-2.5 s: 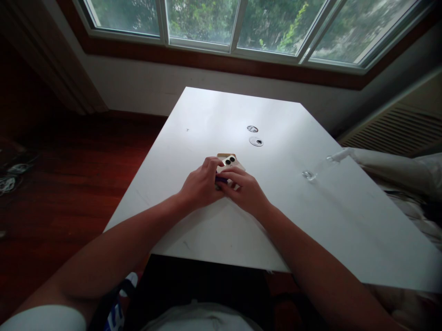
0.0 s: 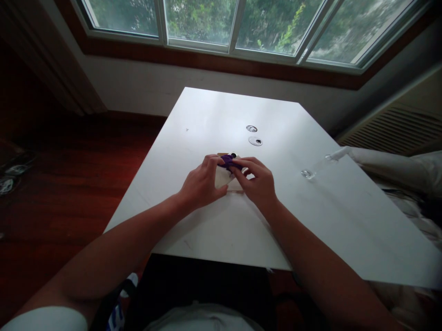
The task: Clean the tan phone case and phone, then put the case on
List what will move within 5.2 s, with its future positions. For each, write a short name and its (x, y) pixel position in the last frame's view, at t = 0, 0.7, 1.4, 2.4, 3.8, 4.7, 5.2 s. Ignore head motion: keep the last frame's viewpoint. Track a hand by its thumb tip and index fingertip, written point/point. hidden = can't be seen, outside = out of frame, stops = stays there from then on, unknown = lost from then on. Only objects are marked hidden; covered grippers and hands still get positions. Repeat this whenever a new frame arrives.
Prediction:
white smartphone: (224, 176) (226, 174) (225, 173) (225, 169) (221, 164) (223, 166) (226, 166)
purple cleaning cloth: (229, 162) (234, 160) (231, 164) (247, 150) (219, 169) (236, 157) (245, 152)
left hand: (224, 186)/(224, 164) (224, 187)/(224, 163) (224, 186)/(225, 162) (223, 184)/(223, 159) (221, 177)/(213, 153) (223, 179)/(218, 155) (224, 180)/(220, 156)
right hand: (234, 169)/(231, 162) (238, 165)/(236, 160) (234, 169)/(230, 162) (251, 157)/(251, 150) (230, 172)/(224, 165) (243, 163)/(239, 156) (251, 158)/(247, 152)

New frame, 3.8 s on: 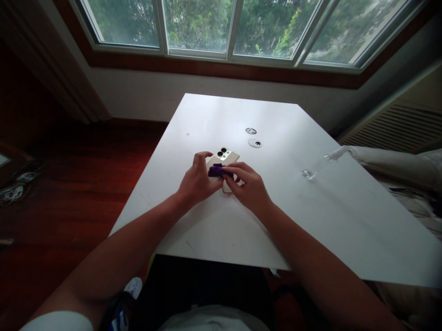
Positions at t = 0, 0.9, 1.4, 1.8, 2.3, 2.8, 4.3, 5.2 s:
white smartphone: (220, 166) (222, 168) (225, 167) (223, 171) (228, 168) (233, 169) (227, 169) (220, 170)
purple cleaning cloth: (218, 171) (234, 158) (243, 154) (223, 168) (220, 173) hidden (218, 176) (229, 163)
left hand: (220, 179)/(212, 156) (223, 180)/(217, 157) (223, 182)/(218, 158) (222, 183)/(221, 159) (222, 186)/(226, 161) (223, 189)/(233, 165) (222, 186)/(226, 157) (222, 181)/(217, 153)
right hand: (229, 174)/(223, 167) (241, 165)/(237, 158) (249, 160)/(245, 154) (234, 171)/(227, 165) (226, 178)/(216, 174) (225, 179)/(215, 176) (228, 179)/(217, 174) (239, 171)/(230, 162)

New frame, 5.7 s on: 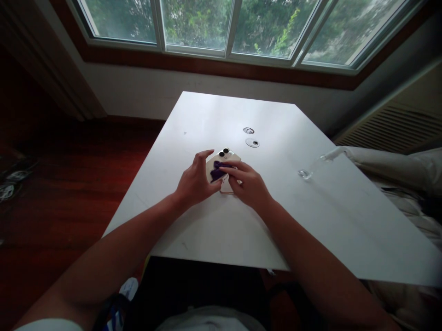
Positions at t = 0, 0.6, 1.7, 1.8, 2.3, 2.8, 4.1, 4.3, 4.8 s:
white smartphone: (218, 168) (217, 170) (219, 159) (219, 159) (218, 162) (218, 165) (225, 174) (224, 170) (221, 170)
purple cleaning cloth: (219, 171) (224, 166) (220, 170) (220, 168) (220, 169) (220, 173) (232, 166) (225, 171) (221, 175)
left hand: (219, 181)/(213, 153) (219, 181)/(213, 153) (221, 161)/(214, 157) (222, 162)/(216, 157) (224, 172)/(215, 159) (220, 168)/(218, 161) (232, 183)/(224, 166) (230, 183)/(225, 166) (226, 184)/(226, 167)
right hand: (232, 177)/(219, 170) (235, 171)/(226, 163) (227, 179)/(217, 170) (228, 179)/(218, 169) (228, 181)/(218, 172) (228, 180)/(218, 170) (238, 170)/(229, 158) (234, 174)/(223, 162) (230, 177)/(219, 166)

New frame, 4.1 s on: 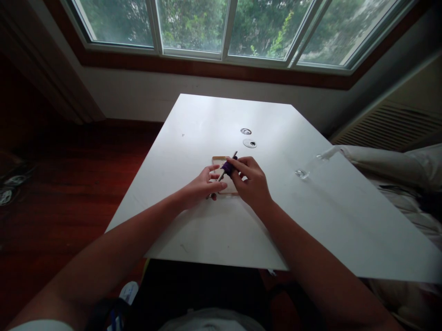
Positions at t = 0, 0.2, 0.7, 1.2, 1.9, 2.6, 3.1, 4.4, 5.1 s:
purple cleaning cloth: (229, 167) (222, 173) (218, 176) (219, 176) (222, 172) (225, 170) (225, 171) (232, 166) (215, 174)
left hand: (229, 184)/(221, 167) (227, 184)/(222, 167) (223, 185)/(223, 168) (224, 182)/(223, 168) (223, 183)/(224, 167) (224, 185)/(225, 170) (224, 185)/(225, 170) (226, 191)/(228, 172) (226, 189)/(229, 174)
right hand: (235, 171)/(226, 159) (231, 175)/(220, 163) (227, 178)/(216, 167) (226, 180)/(216, 168) (227, 180)/(223, 177) (230, 173)/(228, 169) (230, 175)/(226, 171) (237, 171)/(235, 167) (227, 180)/(217, 173)

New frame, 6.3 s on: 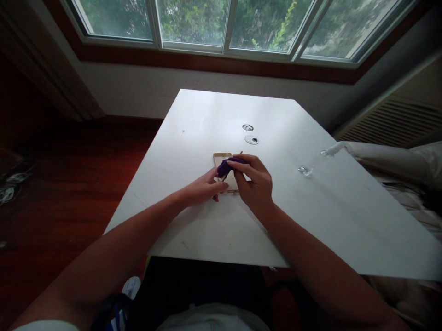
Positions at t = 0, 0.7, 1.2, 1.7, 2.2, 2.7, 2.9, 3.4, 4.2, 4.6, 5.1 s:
purple cleaning cloth: (226, 166) (227, 160) (237, 157) (228, 160) (225, 164) (223, 164) (231, 157) (229, 161) (233, 158) (223, 169) (226, 168)
right hand: (235, 172)/(224, 166) (237, 166)/(233, 154) (241, 162)/(239, 149) (238, 167)/(231, 155) (236, 170)/(226, 161) (234, 172)/(224, 162) (240, 166)/(232, 154) (239, 170)/(226, 158) (241, 168)/(230, 155) (235, 176)/(221, 167) (233, 178)/(218, 171)

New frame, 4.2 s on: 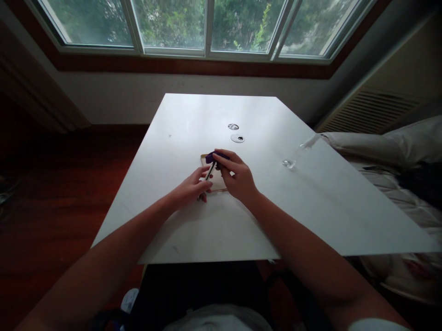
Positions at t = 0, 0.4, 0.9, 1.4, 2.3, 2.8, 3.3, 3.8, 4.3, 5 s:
white smartphone: (209, 174) (210, 172) (210, 171) (212, 172) (212, 174) (209, 173) (203, 168) stops
purple cleaning cloth: (213, 158) (205, 170) (207, 169) (206, 172) (209, 166) (204, 167) (197, 175) (193, 180) (193, 185) (200, 177)
left hand: (215, 182)/(215, 169) (215, 181)/(215, 171) (214, 180)/(214, 173) (215, 183)/(216, 171) (214, 185)/(217, 170) (214, 177)/(215, 173) (182, 157)/(209, 179) (190, 155)/(210, 168) (192, 155)/(210, 170) (192, 156)/(215, 171)
right hand: (223, 167)/(210, 156) (217, 176)/(202, 169) (215, 178)/(200, 172) (217, 176)/(203, 174) (221, 172)/(207, 165) (217, 173)/(203, 164) (208, 185)/(193, 177) (205, 191)/(188, 192) (207, 192)/(192, 197) (200, 186)/(198, 176)

